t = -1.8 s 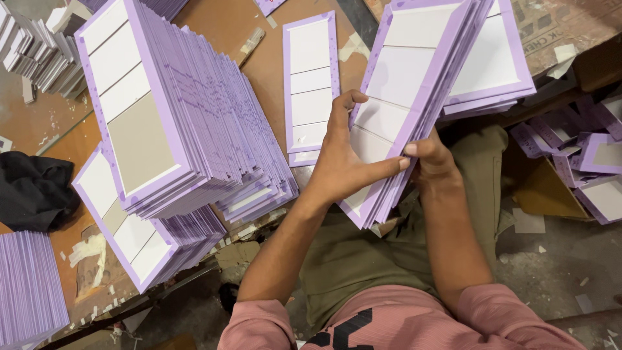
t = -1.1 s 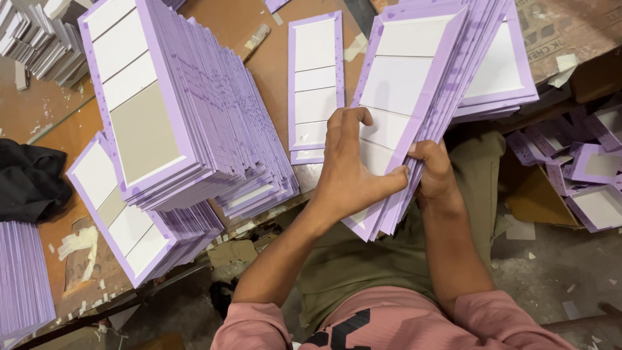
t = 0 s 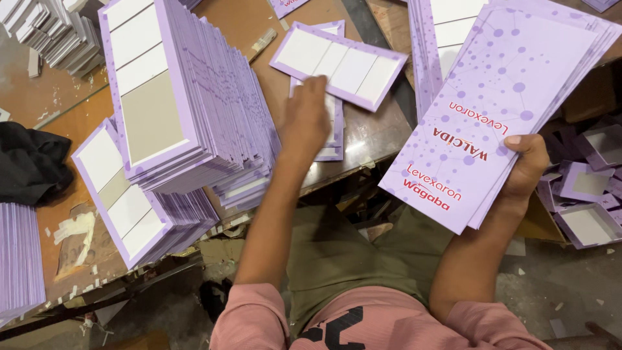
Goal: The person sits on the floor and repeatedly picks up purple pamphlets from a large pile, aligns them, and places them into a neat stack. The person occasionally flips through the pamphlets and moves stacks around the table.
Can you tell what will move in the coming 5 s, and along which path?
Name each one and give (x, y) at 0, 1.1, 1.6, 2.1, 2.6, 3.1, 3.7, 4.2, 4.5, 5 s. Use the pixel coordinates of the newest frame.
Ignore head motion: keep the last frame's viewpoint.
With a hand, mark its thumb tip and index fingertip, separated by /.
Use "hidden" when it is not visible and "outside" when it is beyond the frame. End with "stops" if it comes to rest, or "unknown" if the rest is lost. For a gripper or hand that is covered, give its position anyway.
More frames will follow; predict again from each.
bunch of purple pamphlets: (496, 117) (453, 113) (473, 106) (466, 114) (443, 126) (433, 132) (436, 129) (432, 132) (434, 145) (463, 153)
purple pamphlet with white panels: (338, 66) (326, 88) stops
purple pamphlet with one large grey panel: (481, 117) (437, 119) (406, 110) (402, 119) (412, 132) (408, 132) (411, 132) (411, 137) (395, 136) (359, 138)
purple pamphlet with two grey panels: hidden hidden hidden hidden hidden hidden hidden hidden (425, 157) (451, 157)
left hand: (328, 110)/(330, 79) (388, 131)/(385, 112) (372, 126)/(373, 119) (363, 127)/(372, 117) (417, 177)/(366, 116) (412, 171)/(367, 111) (412, 177)/(373, 129) (412, 181)/(372, 134) (388, 167)/(375, 134) (338, 145)/(342, 127)
right hand: (512, 138)/(499, 97) (466, 131)/(448, 103) (447, 135)/(439, 104) (445, 137)/(440, 108) (430, 141)/(434, 112) (427, 144)/(426, 112) (429, 157)/(429, 116) (432, 165)/(426, 117) (433, 155)/(425, 121) (482, 158)/(462, 132)

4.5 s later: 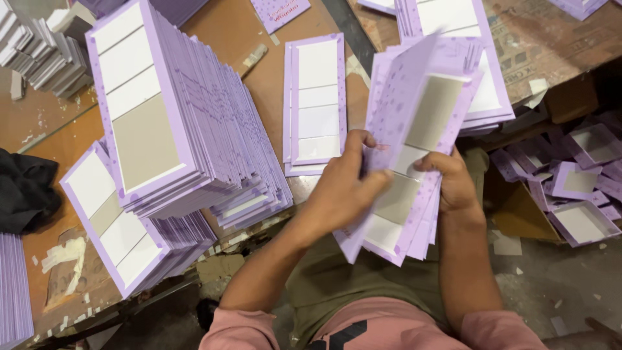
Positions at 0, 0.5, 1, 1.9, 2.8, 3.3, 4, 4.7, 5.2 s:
bunch of purple pamphlets: (428, 151) (457, 157) (469, 149) (440, 101) (504, 91) (480, 83) (469, 88) (467, 81) (487, 73)
purple pamphlet with one large grey panel: (389, 146) (353, 147) (320, 89) (324, 92) hidden hidden hidden hidden hidden
purple pamphlet with two grey panels: (420, 163) (445, 163) (460, 154) (421, 110) (322, 81) stops
purple pamphlet with grey end panels: hidden hidden hidden hidden (486, 102) (469, 87) (459, 91) (453, 82) (470, 74)
left hand: (384, 176)/(369, 143) (333, 155)/(336, 137) (303, 97)/(290, 85) (412, 188)/(357, 115) (313, 88)/(286, 85) (445, 173)/(407, 96) (447, 159)/(399, 105) (446, 150)/(401, 103) (448, 158)/(413, 99)
right hand: (428, 161)/(417, 127) (476, 163)/(454, 137) (489, 158)/(464, 133) (453, 110)/(442, 84) (487, 113)/(505, 79) (481, 100)/(479, 77) (486, 108)/(471, 81) (470, 113)/(476, 84) (482, 121)/(473, 81)

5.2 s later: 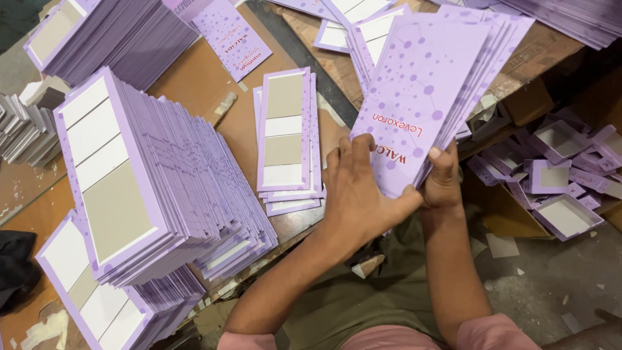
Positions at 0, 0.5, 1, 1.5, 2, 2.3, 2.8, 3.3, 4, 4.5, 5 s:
bunch of purple pamphlets: (428, 107) (431, 127) (427, 131) (445, 106) (415, 108) (427, 96) (436, 104) (428, 128) (423, 123) (433, 125) (416, 131)
purple pamphlet with grey end panels: (410, 112) (417, 123) (363, 120) (288, 143) (277, 137) (277, 137) (277, 137) hidden hidden hidden hidden
purple pamphlet with white and grey panels: hidden hidden (415, 135) (430, 113) (401, 112) (394, 114) (371, 115) (279, 120) (275, 135) stops
purple pamphlet with one large grey panel: hidden hidden hidden hidden hidden hidden (422, 115) (411, 132) (395, 134) (384, 139) (382, 142)
left hand: (407, 188)/(366, 138) (407, 189)/(373, 145) (341, 176)/(343, 143) (270, 169)/(263, 154) (389, 175)/(339, 134) (413, 201)/(336, 142) (374, 209)/(327, 146) (316, 166)/(258, 145) (406, 226)/(353, 157) (377, 231)/(342, 167) (375, 234)/(345, 174)
right hand: (433, 149)/(420, 111) (426, 154)/(424, 118) (435, 154)/(429, 116) (454, 143)/(447, 106) (429, 137)/(419, 105) (425, 138)/(411, 109) (420, 150)/(397, 115) (446, 159)/(419, 118) (426, 160)/(399, 119) (419, 157)/(402, 124) (406, 165)/(388, 134)

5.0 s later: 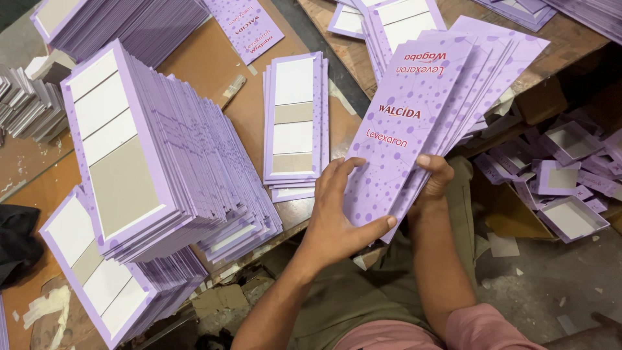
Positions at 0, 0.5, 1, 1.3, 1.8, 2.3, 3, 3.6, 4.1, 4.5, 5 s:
bunch of purple pamphlets: (432, 122) (428, 127) (454, 124) (457, 125) (461, 122) (461, 134) (452, 128) (456, 130) (468, 118) (445, 123) (444, 126)
purple pamphlet with one large grey panel: (398, 131) (374, 113) (305, 117) (301, 93) (285, 128) (311, 103) (284, 110) hidden hidden hidden hidden
purple pamphlet with two grey panels: hidden (404, 138) (431, 138) (433, 135) (438, 135) (433, 146) (337, 105) (298, 120) (295, 116) stops
purple pamphlet with two grey panels: hidden hidden hidden hidden hidden hidden (424, 136) (426, 140) (407, 113) (408, 135) (407, 138)
left hand: (387, 224)/(358, 162) (352, 208)/(350, 163) (274, 165)/(270, 149) (254, 168)/(222, 152) (233, 42)/(242, 88) (354, 22)/(336, 14) (322, 107)/(318, 94) (308, 96)/(290, 85) (370, 123)/(370, 108) (419, 179)/(373, 107) (410, 186)/(376, 108)
right hand: (421, 156)/(402, 124) (436, 162)/(420, 121) (469, 165)/(449, 119) (472, 161)/(454, 121) (475, 163)/(459, 122) (468, 175)/(455, 121) (455, 171)/(448, 113) (454, 170)/(449, 115) (446, 165)/(443, 116) (425, 165)/(422, 120) (422, 166)/(413, 118)

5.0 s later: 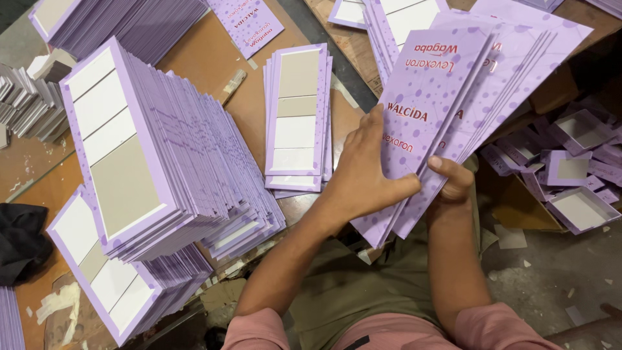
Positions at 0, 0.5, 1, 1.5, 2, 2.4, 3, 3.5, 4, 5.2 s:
bunch of purple pamphlets: (452, 117) (451, 133) (490, 135) (498, 134) (482, 136) (478, 132) (472, 115) (478, 116) (467, 119) (433, 124)
purple pamphlet with two grey panels: (413, 131) (362, 120) (307, 54) (299, 121) (299, 130) (287, 99) (299, 109) (299, 109) hidden hidden
purple pamphlet with two grey panels: hidden (424, 151) (475, 146) (482, 145) (465, 149) (461, 146) (400, 138) (308, 113) (291, 122) (291, 122)
purple pamphlet with white panels: hidden hidden hidden hidden hidden hidden (460, 128) (460, 125) (453, 130) (418, 133)
left hand: (417, 181)/(380, 99) (337, 136)/(355, 109) (270, 96)/(271, 73) (312, 85)/(316, 98) (335, 139)/(314, 116) (311, 113)/(304, 94) (371, 136)/(368, 124) (301, 56)/(308, 65) (352, 105)/(354, 87) (421, 214)/(376, 125)
right hand: (429, 160)/(418, 108) (458, 161)/(436, 126) (510, 159)/(498, 134) (514, 159)/(503, 119) (499, 159)/(484, 130) (497, 156)/(478, 118) (453, 161)/(448, 108) (470, 164)/(463, 102) (460, 167)/(449, 109) (426, 160)/(404, 121)

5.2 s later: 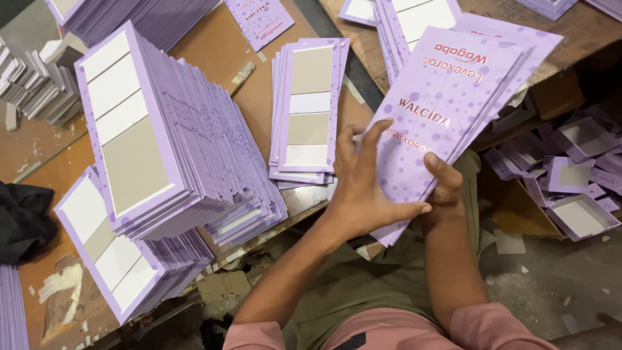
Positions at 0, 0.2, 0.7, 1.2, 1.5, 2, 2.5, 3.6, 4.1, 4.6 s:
bunch of purple pamphlets: (437, 122) (434, 117) (442, 108) (429, 128) (420, 137) (445, 120) (467, 117) (402, 70) (397, 64) (398, 46)
purple pamphlet with white panels: (423, 126) (414, 121) (404, 155) (392, 160) (361, 146) (331, 111) (305, 97) (298, 82) stops
purple pamphlet with narrow grey panel: hidden hidden (437, 101) (429, 123) (415, 132) (436, 125) (458, 123) (386, 78) (328, 70) (309, 11)
left hand: (422, 209)/(382, 120) (401, 184)/(355, 113) (378, 198)/(378, 189) (343, 163)/(343, 159) (319, 156)/(329, 139) (299, 105)/(293, 85) (283, 74)/(274, 59) (387, 132)/(362, 69) (313, 109)/(311, 83) (279, 13)/(270, 8)
right hand: (429, 157)/(408, 120) (432, 156)/(412, 118) (439, 143)/(413, 107) (441, 149)/(406, 112) (458, 149)/(421, 111) (435, 163)/(415, 112) (472, 152)/(445, 109) (392, 89)/(379, 74) (386, 79)/(373, 68) (406, 65)/(392, 34)

